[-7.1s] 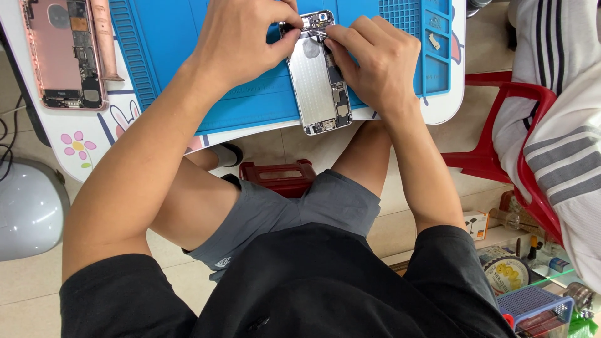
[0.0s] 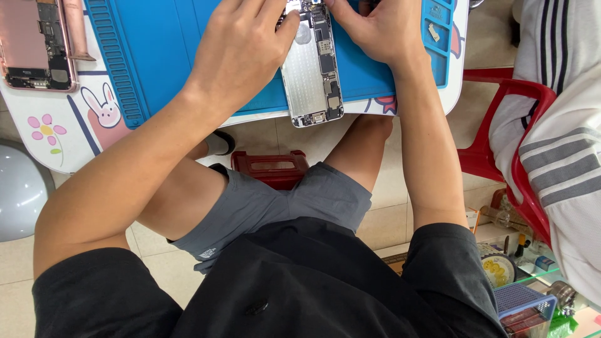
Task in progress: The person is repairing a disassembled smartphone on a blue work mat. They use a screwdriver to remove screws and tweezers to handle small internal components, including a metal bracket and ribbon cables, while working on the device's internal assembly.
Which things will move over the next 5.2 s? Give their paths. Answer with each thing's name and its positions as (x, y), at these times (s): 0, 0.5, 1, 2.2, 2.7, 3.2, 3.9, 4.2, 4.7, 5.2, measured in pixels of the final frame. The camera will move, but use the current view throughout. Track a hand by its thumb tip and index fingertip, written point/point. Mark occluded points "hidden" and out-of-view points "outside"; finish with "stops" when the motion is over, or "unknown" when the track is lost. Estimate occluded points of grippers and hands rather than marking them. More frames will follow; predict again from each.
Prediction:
silver opened smartphone chassis: (311, 62) (312, 61) (310, 61) (308, 61) (308, 62) (308, 63) (305, 63) (304, 66) (286, 63) (279, 62)
left hand: (272, 10)/(281, 20) (280, 14)/(285, 12) (289, 18)/(272, 23) (289, 11)/(289, 9) unknown

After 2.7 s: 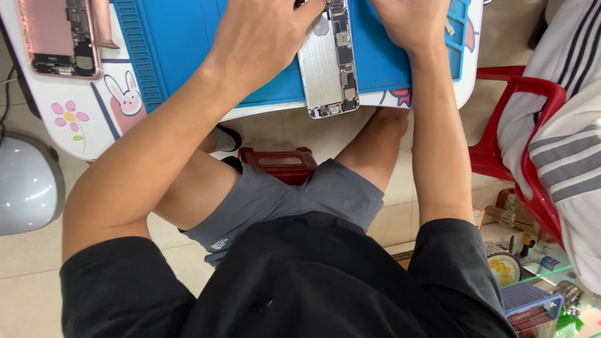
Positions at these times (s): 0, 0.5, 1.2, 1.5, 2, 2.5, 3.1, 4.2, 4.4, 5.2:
silver opened smartphone chassis: (327, 56) (327, 57) (326, 56) (324, 59) (307, 57) (300, 55) (299, 62) (293, 54) stops
curved metal tweezers: hidden hidden outside outside outside outside outside outside outside (395, 49)

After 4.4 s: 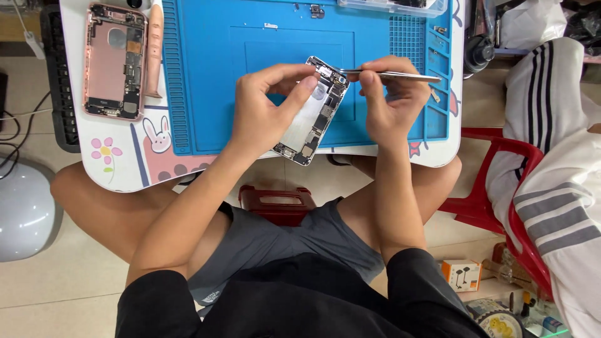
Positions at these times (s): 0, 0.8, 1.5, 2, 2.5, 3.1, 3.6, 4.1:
silver opened smartphone chassis: (313, 111) (311, 108) (365, 98) (351, 85) (325, 86) (319, 86) stops
curved metal tweezers: (391, 75) (394, 113) (397, 146) (417, 105) (386, 100) (385, 76) (375, 75) (375, 100)
left hand: (314, 79)/(318, 71) (293, 75)/(300, 81) (288, 79)/(285, 82) (292, 83)/(290, 82) (294, 92)/(296, 87) (307, 87)/(299, 89) (324, 69)/(319, 65) (313, 72)/(308, 65)
right hand: (367, 69)/(366, 69) (351, 101)/(342, 106) (392, 131)/(385, 148) (418, 94)/(405, 110) (381, 99)/(377, 102) (378, 76)/(360, 46) (358, 72)/(356, 63) (354, 91)/(350, 92)

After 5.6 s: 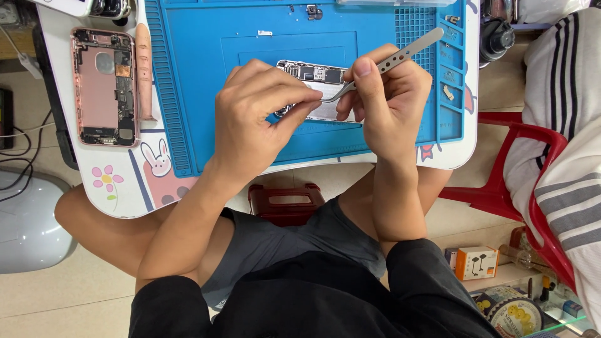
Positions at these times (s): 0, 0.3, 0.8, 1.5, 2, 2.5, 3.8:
curved metal tweezers: (385, 65) (383, 65) (384, 71) (378, 67) (382, 72) (379, 68) (334, 105)
left hand: (321, 95)/(318, 96) (321, 96)/(319, 97) (319, 95)/(316, 97) (319, 98)/(314, 97) (317, 101)/(317, 97) (317, 103)/(317, 99) (287, 114)/(279, 94)
right hand: (361, 59)/(348, 84) (359, 59)/(347, 83) (359, 69)/(345, 88) (356, 62)/(344, 83) (360, 69)/(344, 89) (356, 65)/(342, 84) (310, 102)/(305, 109)

